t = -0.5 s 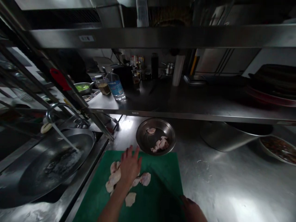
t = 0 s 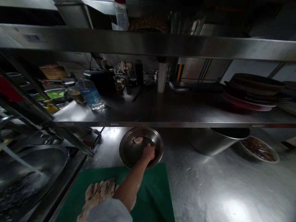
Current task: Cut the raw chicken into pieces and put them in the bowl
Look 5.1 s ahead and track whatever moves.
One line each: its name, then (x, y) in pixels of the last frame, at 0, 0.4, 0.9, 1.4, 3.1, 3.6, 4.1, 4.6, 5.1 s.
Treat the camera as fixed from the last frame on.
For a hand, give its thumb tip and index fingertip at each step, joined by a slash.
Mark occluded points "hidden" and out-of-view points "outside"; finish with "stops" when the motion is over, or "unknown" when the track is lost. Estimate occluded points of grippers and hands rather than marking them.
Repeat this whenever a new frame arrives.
kitchen knife: (161, 209) (162, 209) (161, 208) (171, 208) (157, 218) outside (160, 218) (180, 209) (168, 204)
handful of raw chicken pieces: (150, 150) (130, 167) (119, 208) (119, 208) hidden hidden hidden hidden hidden
small raw chicken piece: hidden (140, 164) (140, 164) (141, 159) (152, 205) (153, 207) (152, 207) (153, 168) (149, 141)
pink raw chicken piece: (131, 204) (131, 204) (131, 204) (131, 204) (131, 204) (131, 204) (131, 204) (130, 198) (129, 192)
left hand: (154, 155)/(155, 150) (134, 162)/(136, 159) (133, 166)/(136, 162) (139, 159)/(143, 155) (149, 216)/(153, 216) (147, 217)/(151, 215) (147, 214)/(150, 210) (149, 180)/(148, 176) (134, 200)/(136, 193)

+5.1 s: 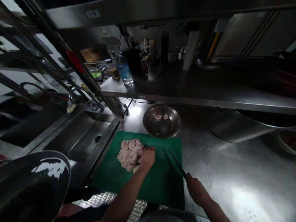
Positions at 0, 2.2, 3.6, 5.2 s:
kitchen knife: (177, 164) hidden (178, 170) (164, 159)
pink raw chicken piece: (148, 150) (163, 161) (162, 116) (162, 116)
raw chicken piece: hidden hidden (128, 158) (164, 159)
left hand: (151, 155)/(153, 152) (158, 164)/(160, 164) (133, 159)/(134, 157) (161, 164)/(165, 162)

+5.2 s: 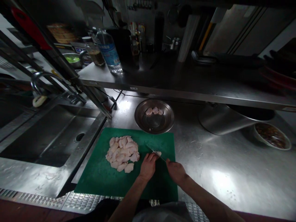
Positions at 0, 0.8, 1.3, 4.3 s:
raw chicken piece: (157, 154) (157, 155) (157, 155) (153, 115)
left hand: (154, 160)/(159, 157) (153, 161)/(156, 158) (155, 159)/(156, 153) (151, 159)/(153, 157)

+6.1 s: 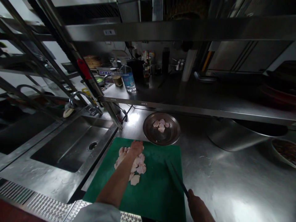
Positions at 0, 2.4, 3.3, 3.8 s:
kitchen knife: (178, 178) (164, 178) (186, 181) (176, 177)
raw chicken piece: (140, 147) (160, 169) (163, 127) (163, 127)
left hand: (144, 146)/(144, 145) (156, 173)/(159, 173) (155, 140)/(153, 135) unknown
right hand: (193, 199)/(186, 198) (176, 191)/(171, 184) (195, 197)/(191, 199) (187, 193)/(181, 191)

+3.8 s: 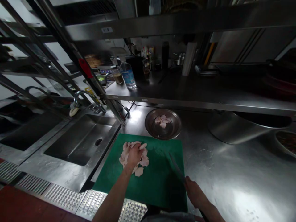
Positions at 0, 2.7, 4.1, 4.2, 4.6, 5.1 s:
kitchen knife: (177, 168) hidden (175, 175) (176, 175) (184, 173) (181, 173)
pale raw chicken piece: hidden (167, 165) (166, 167) (166, 165) (167, 166) (159, 161)

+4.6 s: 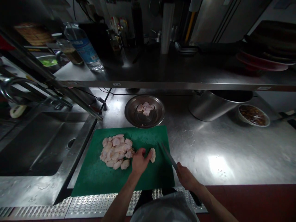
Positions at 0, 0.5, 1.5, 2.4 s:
pale raw chicken piece: (153, 155) (145, 151) (142, 150) (145, 145)
left hand: (149, 153)/(147, 151) (141, 152)/(142, 150) (142, 154)/(143, 150) (143, 145)/(142, 144)
right hand: (179, 170)/(176, 169) (176, 169)/(173, 169) (172, 164)/(170, 166) (173, 164)/(171, 166)

